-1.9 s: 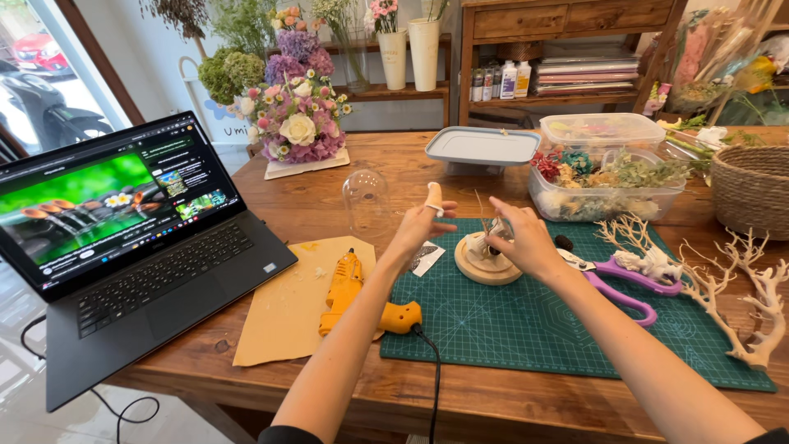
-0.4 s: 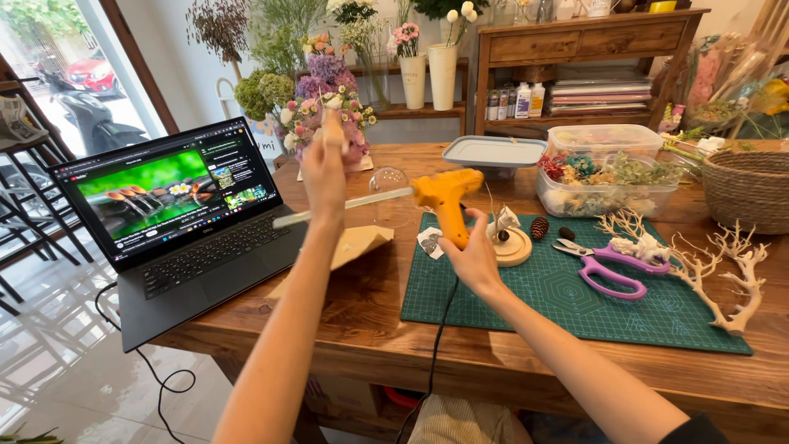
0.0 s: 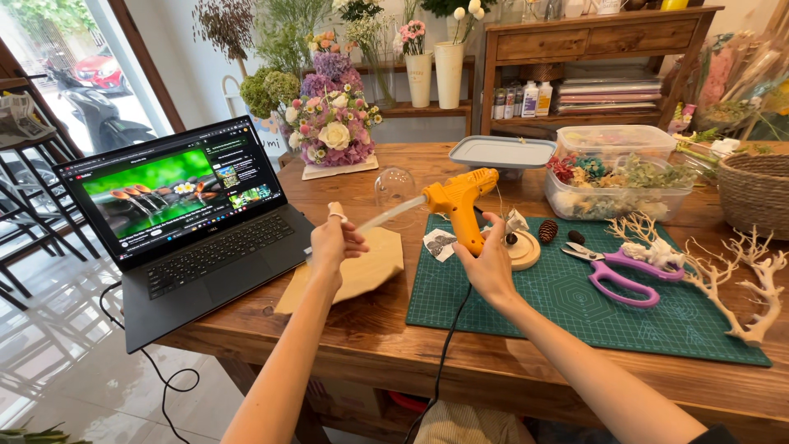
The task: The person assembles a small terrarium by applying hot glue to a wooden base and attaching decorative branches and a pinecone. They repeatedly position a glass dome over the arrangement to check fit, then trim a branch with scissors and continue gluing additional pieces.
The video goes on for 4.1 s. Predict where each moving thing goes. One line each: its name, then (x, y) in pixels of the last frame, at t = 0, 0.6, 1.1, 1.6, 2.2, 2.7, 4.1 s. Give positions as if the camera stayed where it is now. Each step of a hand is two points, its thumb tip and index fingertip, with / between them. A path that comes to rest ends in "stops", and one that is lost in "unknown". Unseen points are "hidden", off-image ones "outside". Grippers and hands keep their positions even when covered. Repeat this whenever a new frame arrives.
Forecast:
orange hot glue gun: (459, 201) (423, 184) (418, 192) (426, 220) (435, 239) (439, 238) (446, 245)
left hand: (340, 212)/(355, 228) (420, 188)/(431, 192) (403, 187)/(441, 194) (415, 204)/(450, 230) (422, 221)/(450, 259) (419, 219)/(453, 260) (429, 223)/(457, 267)
right hand: (455, 247)/(484, 215) (419, 240)/(449, 203) (417, 251)/(441, 213) (518, 189)/(516, 189) (500, 206)/(512, 188) (499, 211)/(499, 205) (498, 213)/(504, 214)

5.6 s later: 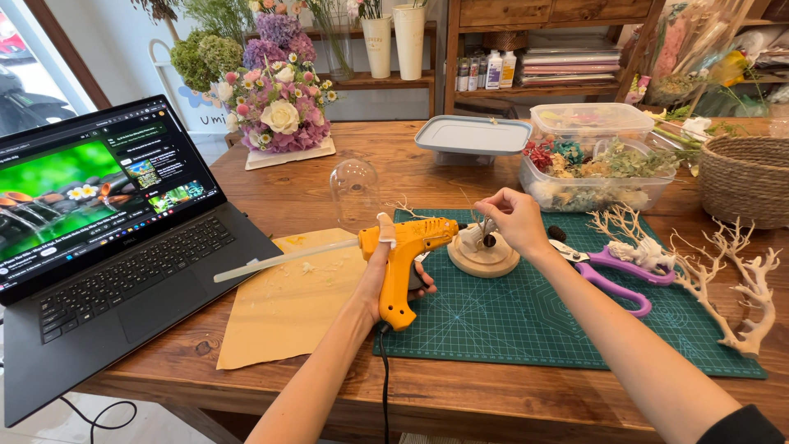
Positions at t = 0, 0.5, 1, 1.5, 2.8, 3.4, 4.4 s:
orange hot glue gun: (406, 244) (404, 244) (400, 241) (400, 240) (384, 218) (325, 239) (328, 231)
left hand: (383, 228)/(421, 271) (381, 227)/(423, 267) (375, 225)/(419, 264) (377, 226)/(419, 264) (356, 203)/(406, 236) (299, 220)/(353, 247) (302, 217)/(349, 248)
right hand: (473, 206)/(480, 207) (474, 204)/(479, 205) (482, 202)/(484, 197) (474, 218)/(485, 208) (491, 199)/(492, 199) (435, 192)/(429, 183) (417, 205)/(416, 198)

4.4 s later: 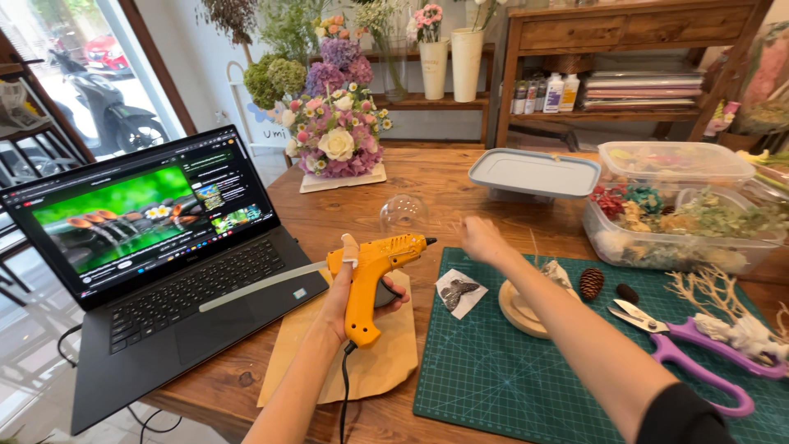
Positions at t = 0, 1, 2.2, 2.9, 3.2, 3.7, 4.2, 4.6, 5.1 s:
orange hot glue gun: (372, 264) (409, 266) (414, 265) (439, 268) (440, 266) (434, 260) (441, 265) (442, 266) (435, 266)
small pale branching twig: hidden (540, 241) (532, 255) (539, 253) (564, 232) (540, 224) (543, 231) (547, 228) (561, 216)
left hand: (348, 247)/(391, 283) (383, 249)/(428, 286) (388, 247)/(430, 285) (413, 246)/(455, 293) (412, 245)/(454, 291) (404, 241)/(448, 292) (416, 243)/(453, 298) (416, 245)/(451, 300) (409, 244)/(448, 296)
right hand: (464, 238)/(464, 231) (531, 249)/(535, 238) (540, 229)/(531, 247) (531, 243)/(531, 241) (565, 219)/(568, 213) (533, 212)/(542, 209) (533, 214)/(544, 215) (537, 212)/(548, 213) (567, 192)/(574, 197)

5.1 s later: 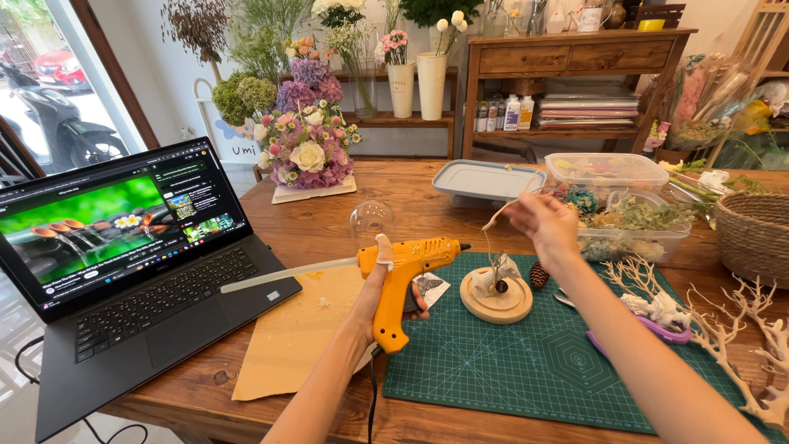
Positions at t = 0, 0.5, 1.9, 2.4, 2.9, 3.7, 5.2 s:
orange hot glue gun: (406, 264) (407, 264) (408, 260) (417, 260) (424, 261) (428, 273) (428, 272)
small pale branching twig: (508, 206) (511, 228) (492, 247) stops
left hand: (381, 244)/(418, 292) (377, 247)/(418, 292) (380, 241)/(419, 287) (390, 242)/(427, 290) (400, 240)/(436, 291) (412, 245)/(440, 300) (421, 241)/(441, 296)
right hand: (521, 195)/(526, 199) (512, 225)/(518, 225) (488, 245)/(491, 252) (487, 241)/(489, 248) stops

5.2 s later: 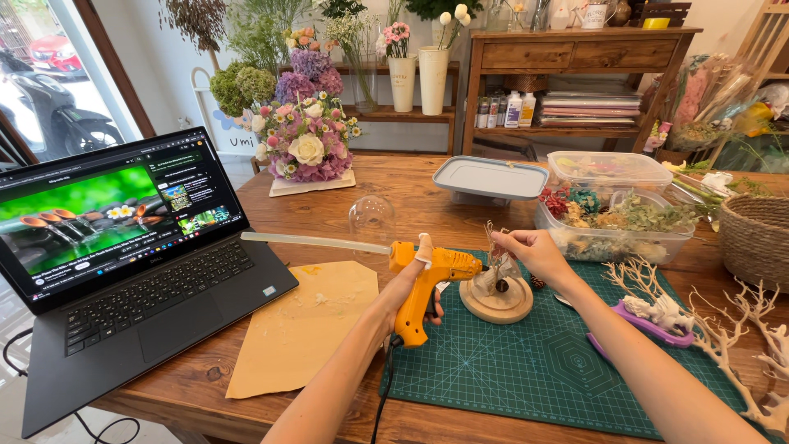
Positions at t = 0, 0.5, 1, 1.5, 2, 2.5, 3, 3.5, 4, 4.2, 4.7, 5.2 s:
orange hot glue gun: (432, 269) (426, 264) (416, 264) (364, 269) (335, 287) (328, 292) (321, 303) (315, 303) (312, 313) stops
left hand: (425, 237)/(444, 294) (412, 235)/(440, 290) (399, 236)/(436, 285) (343, 245)/(386, 267) (308, 266)/(353, 281) (310, 273)/(342, 289) (291, 281)/(321, 297) (267, 274)/(287, 297) (332, 215)/(369, 219) (409, 224)/(412, 213) (454, 233)/(462, 237) (459, 240)/(473, 240)
right hand: (493, 234)/(493, 246) (495, 233)/(494, 245) (492, 235)/(491, 246) (489, 236)/(490, 244) (512, 214)/(496, 240) (510, 218)/(494, 240) (504, 220)/(497, 235) (515, 230)/(509, 241) (533, 238)/(517, 243) (540, 250)/(523, 249) (510, 311)/(538, 264) (503, 327)/(534, 265)

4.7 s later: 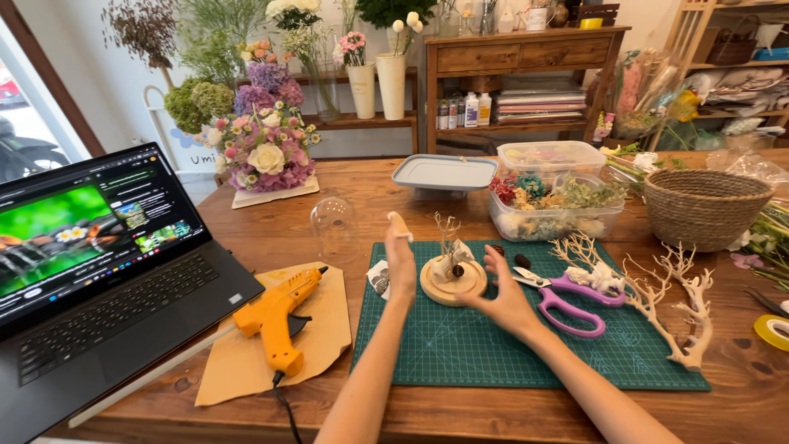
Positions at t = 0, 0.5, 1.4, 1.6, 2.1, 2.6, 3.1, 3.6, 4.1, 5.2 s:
left hand: (402, 223)/(412, 228) (408, 230)/(424, 231) (429, 219)/(449, 229) (431, 220)/(450, 230) (430, 226)/(452, 234) (423, 227)/(447, 231) (419, 222)/(446, 231) stops
right hand: (462, 293)/(485, 248) (457, 308)/(482, 249) (457, 258)/(462, 233) stops

